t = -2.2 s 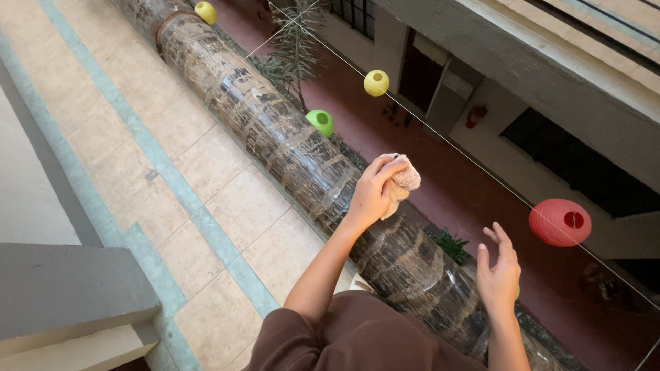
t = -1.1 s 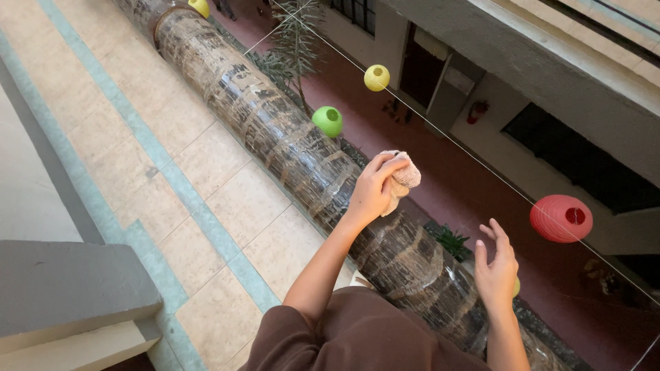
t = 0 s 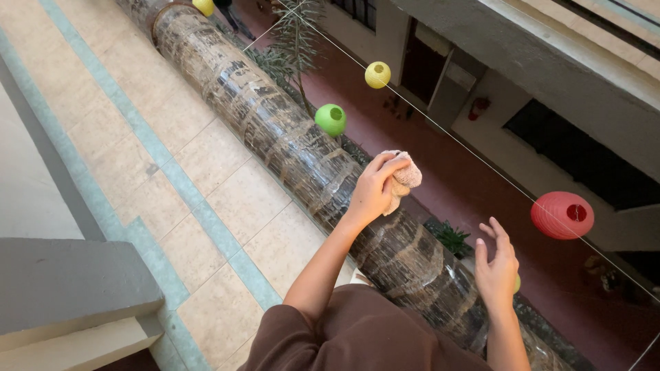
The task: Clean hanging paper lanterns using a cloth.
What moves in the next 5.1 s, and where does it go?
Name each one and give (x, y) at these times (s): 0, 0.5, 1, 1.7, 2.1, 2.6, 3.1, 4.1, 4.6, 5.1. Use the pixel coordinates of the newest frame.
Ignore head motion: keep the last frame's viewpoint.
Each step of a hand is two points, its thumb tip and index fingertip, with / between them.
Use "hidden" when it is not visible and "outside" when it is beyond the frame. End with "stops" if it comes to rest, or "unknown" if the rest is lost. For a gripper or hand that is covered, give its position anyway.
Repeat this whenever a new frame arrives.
left hand: (391, 176)/(405, 162) (391, 177)/(406, 162) (393, 179)/(408, 164) (394, 182)/(410, 167) (397, 183)/(413, 169) stops

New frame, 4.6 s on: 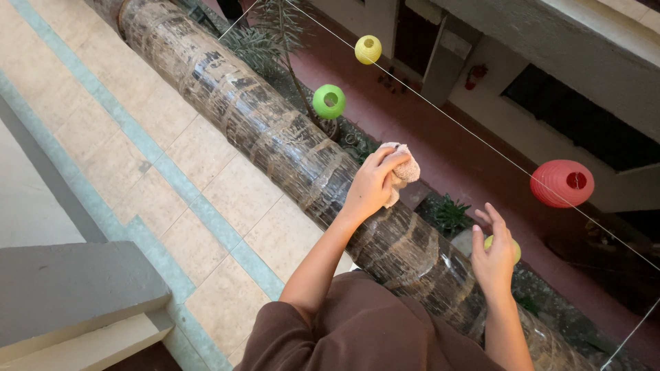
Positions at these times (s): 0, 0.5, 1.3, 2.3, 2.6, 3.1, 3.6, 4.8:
pale pink cloth: (400, 170) (400, 171) (401, 171) (401, 171) (401, 171) (401, 172) (407, 171) (405, 189)
left hand: (389, 172)/(405, 157) (390, 173)/(406, 158) (391, 173)/(407, 158) (391, 174)/(406, 159) (390, 175)/(405, 158) (390, 175)/(406, 159) (393, 174)/(411, 157) (393, 202)/(404, 177)
right hand: (477, 227)/(489, 205) (476, 228)/(488, 206) (475, 228)/(487, 205) (475, 228)/(488, 206) (475, 228)/(487, 206) (475, 228)/(487, 206) (488, 234)/(505, 211) (554, 225)/(550, 227)

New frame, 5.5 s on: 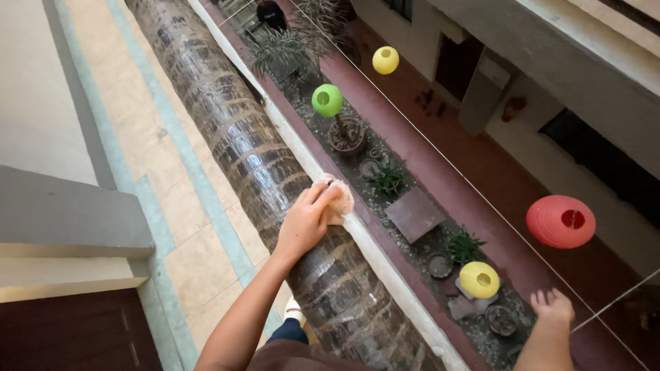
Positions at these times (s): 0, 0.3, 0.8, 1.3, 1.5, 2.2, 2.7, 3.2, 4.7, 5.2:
pale pink cloth: (335, 200) (338, 201) (339, 199) (342, 207) (356, 222) (395, 265) (351, 219) (348, 220) (366, 232) (342, 235)
yellow paper lantern: (480, 280) (487, 286) (471, 270) (374, 236) (329, 256) outside (334, 252) (380, 241) (361, 269) (383, 277)
left hand: (326, 209)/(337, 190) (324, 212)/(340, 190) (332, 206)/(341, 190) (338, 212)/(347, 200) (372, 220)/(370, 210) (418, 297)/(470, 294) (384, 241)/(387, 235) (387, 243)/(393, 236) (409, 259)/(411, 255) (386, 267)/(407, 236)
right hand: (555, 286)/(553, 282) (561, 294)/(576, 292) (504, 243)/(502, 237) (476, 205)/(469, 190) (458, 209)/(453, 191) (477, 324)/(475, 280) (532, 360)/(522, 319) outside (442, 272)/(459, 254) (469, 273)/(464, 264)

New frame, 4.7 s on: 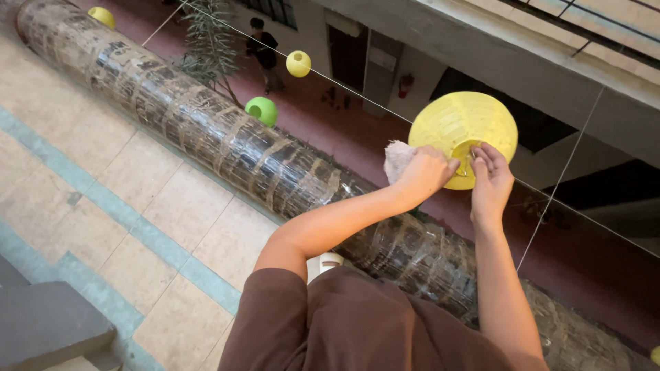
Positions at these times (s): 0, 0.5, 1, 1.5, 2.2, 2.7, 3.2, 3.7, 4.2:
pale pink cloth: (399, 163) (399, 156) (461, 108) (458, 119) (459, 121) (457, 119) (416, 89) (457, 126) (453, 130)
yellow paper lantern: (463, 139) (472, 145) (448, 158) (445, 152) (446, 153) (447, 153) (445, 144) (451, 155) (457, 154)
left hand: (442, 168)/(443, 163) (447, 162)/(456, 132) (452, 136)/(452, 107) (458, 157)/(474, 137) (452, 159)/(472, 136) (445, 154)/(463, 131) (406, 111)/(417, 83) (451, 162)/(468, 149) (439, 161)/(460, 149)
right hand: (478, 158)/(483, 143) (488, 159)/(482, 154) (467, 162)/(462, 157) (469, 160)/(462, 144) (467, 160)/(462, 146) (467, 161)/(461, 155) (468, 161)/(463, 159) (469, 164)/(463, 149) (477, 164)/(472, 150)

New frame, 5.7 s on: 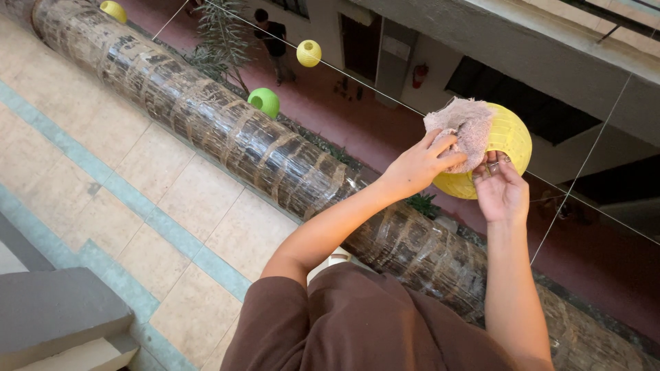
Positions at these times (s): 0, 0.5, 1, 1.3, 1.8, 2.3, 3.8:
pale pink cloth: (461, 132) (454, 135) (438, 116) (447, 115) (449, 122) (449, 122) (420, 142)
yellow paper lantern: (480, 150) (490, 147) (484, 144) (457, 153) (463, 148) (464, 147) (509, 129)
left hand: (442, 165)/(464, 155) (433, 169)/(452, 163) (430, 131)/(447, 114) (436, 130)/(455, 110) (440, 145)/(459, 127) (440, 146)/(460, 130) (418, 162)/(432, 155)
right hand: (503, 160)/(500, 151) (513, 159)/(511, 152) (508, 159)/(507, 157) (483, 160)/(479, 159) (488, 158)/(482, 154) (490, 158)/(483, 151) (539, 160)/(534, 158)

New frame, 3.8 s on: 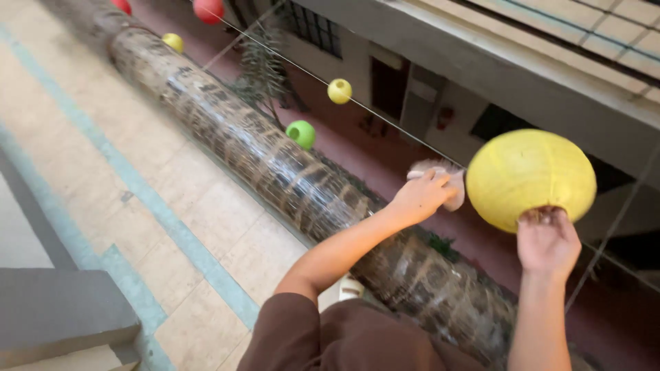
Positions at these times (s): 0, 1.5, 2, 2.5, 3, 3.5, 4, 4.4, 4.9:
pale pink cloth: (441, 183) (461, 205) (494, 169) (499, 191) (501, 190) (499, 190) (500, 192) (464, 191) (470, 175)
yellow paper lantern: (530, 180) (544, 204) (510, 220) (502, 216) (508, 215) (508, 214) (512, 211) (542, 200) (530, 199)
left hand: (438, 202)/(452, 197) (455, 213)/(473, 202) (472, 187)/(486, 163) (492, 220)/(515, 202) (491, 219)/(517, 203) (491, 219)/(515, 203) (480, 217)/(512, 209) (453, 203)/(475, 190) (458, 184)/(477, 171)
right hand: (560, 214)/(555, 211) (582, 230)/(578, 223) (541, 229)/(534, 226) (537, 224)/(523, 216) (545, 223)/(531, 216) (545, 222)/(531, 216) (550, 222)/(537, 213) (580, 230)/(574, 224) (572, 225)/(563, 215)

